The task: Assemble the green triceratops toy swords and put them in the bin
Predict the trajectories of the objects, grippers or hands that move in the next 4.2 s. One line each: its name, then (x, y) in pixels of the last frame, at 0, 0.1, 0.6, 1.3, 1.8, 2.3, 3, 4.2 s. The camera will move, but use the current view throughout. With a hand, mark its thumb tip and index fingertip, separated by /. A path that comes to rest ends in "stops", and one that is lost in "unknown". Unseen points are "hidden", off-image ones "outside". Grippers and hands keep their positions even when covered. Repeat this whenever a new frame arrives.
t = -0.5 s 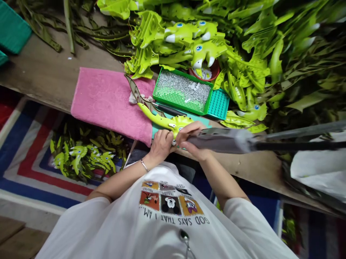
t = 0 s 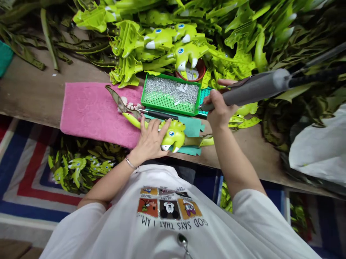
green triceratops toy sword: (172, 135) (166, 136) (168, 136) (170, 136) (171, 137) (170, 136) (147, 130) (146, 130)
gray electric screwdriver: (251, 89) (241, 91) (231, 89) (253, 127) (234, 145) (234, 118) (233, 92) (224, 129)
left hand: (170, 149)/(169, 120) (165, 150)/(163, 120) (177, 149)/(170, 119) (177, 146)/(171, 120) (179, 144)/(171, 120) (175, 145)/(170, 120) (175, 148)/(172, 125) (177, 143)/(172, 129)
right hand: (213, 89)/(215, 91) (211, 89)/(211, 90) (206, 87)/(211, 87) (211, 122)/(213, 116) (190, 144)/(195, 138) unknown

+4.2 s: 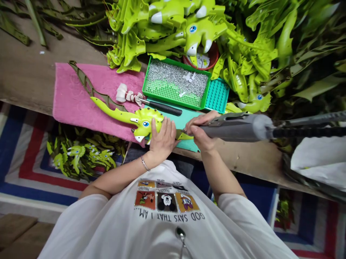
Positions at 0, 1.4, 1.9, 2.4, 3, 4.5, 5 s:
gray electric screwdriver: (235, 128) (283, 92) (230, 139) (236, 132) (245, 80) (252, 125) (247, 83)
left hand: (178, 138)/(174, 122) (176, 135)/(173, 120) (175, 134)/(173, 120) (174, 135)/(173, 121) (177, 137)/(172, 120) (174, 135)/(187, 128) (116, 117)/(126, 98)
right hand: (190, 127)/(195, 122) (227, 90)/(227, 91) (186, 135)/(191, 131) (189, 134)/(192, 127) (214, 76)/(213, 79) (205, 131)/(208, 124) (202, 100)/(215, 86)

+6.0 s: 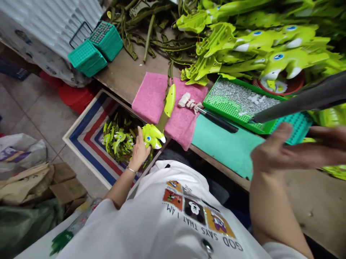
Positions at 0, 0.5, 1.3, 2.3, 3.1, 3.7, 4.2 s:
green triceratops toy sword: (152, 136) (159, 137) (162, 138) (151, 141) (126, 123) (185, 110) (188, 116)
cloth-wrapped hammer with black handle: (205, 113) (203, 111) (185, 126) (187, 107) (203, 107) stops
left hand: (149, 145)/(141, 127) (153, 147)/(149, 128) (155, 149)/(149, 130) (143, 153)/(140, 132) (140, 132)/(141, 131) (198, 119)/(201, 118) (207, 124)/(207, 119)
right hand: (264, 121)/(297, 115) (207, 118)/(206, 108) (188, 134)/(179, 120) (192, 109)/(190, 97) (224, 122)/(215, 124) (247, 110)/(240, 111) (251, 110)/(245, 107)

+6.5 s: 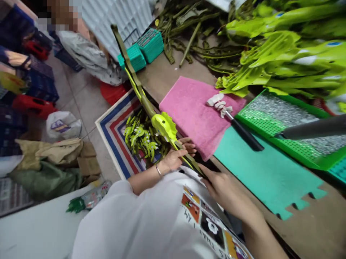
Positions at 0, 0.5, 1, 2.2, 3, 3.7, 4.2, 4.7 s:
green triceratops toy sword: (165, 128) (148, 128) (136, 128) hidden hidden hidden hidden hidden
empty teal battery tray: (338, 171) (338, 171) (338, 171) (338, 171) outside outside outside outside
right hand: (202, 178)/(192, 165) (182, 164)/(180, 159) (190, 166)/(187, 161) (332, 197)/(321, 184) outside outside outside outside

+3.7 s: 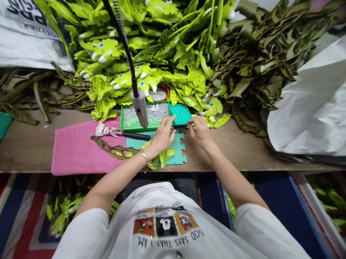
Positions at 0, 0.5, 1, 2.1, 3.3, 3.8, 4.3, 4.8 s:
empty teal battery tray: (181, 114) (182, 117) (194, 112) hidden hidden hidden hidden hidden
left hand: (172, 131)/(177, 118) (176, 134)/(181, 128) (161, 156)/(161, 148) unknown
right hand: (189, 124)/(187, 125) (189, 129)/(184, 128) (197, 126)/(199, 128) (170, 154)/(163, 148) (184, 132)/(184, 129) (185, 124)/(183, 119) (185, 125)/(185, 121) (162, 153)/(160, 149)

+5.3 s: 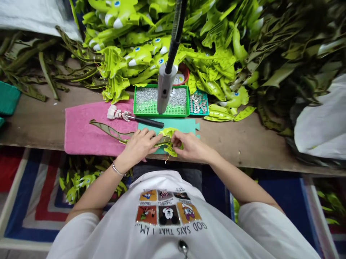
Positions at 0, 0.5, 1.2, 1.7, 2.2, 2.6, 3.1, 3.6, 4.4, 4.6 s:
open green toy half with olive blade: (151, 140) (153, 143) (154, 142) (154, 144) (153, 143) (155, 144) (155, 143) (157, 145) stops
left hand: (157, 146)/(160, 137) (158, 149)/(161, 138) (159, 148)/(162, 137) (160, 149)/(162, 138) (159, 149)/(162, 138) (159, 148)/(162, 139) (160, 148)/(163, 139) (161, 149)/(163, 139) (166, 152)/(165, 142) (170, 155)/(166, 151)
right hand: (176, 147)/(172, 144) (177, 146)/(176, 144) (197, 104)/(195, 102) (185, 119)/(188, 116) (178, 148)/(178, 148) (199, 105)/(197, 101) (202, 113)/(204, 109) (199, 124)/(198, 123) (175, 152)/(176, 152) (172, 154)/(173, 154)

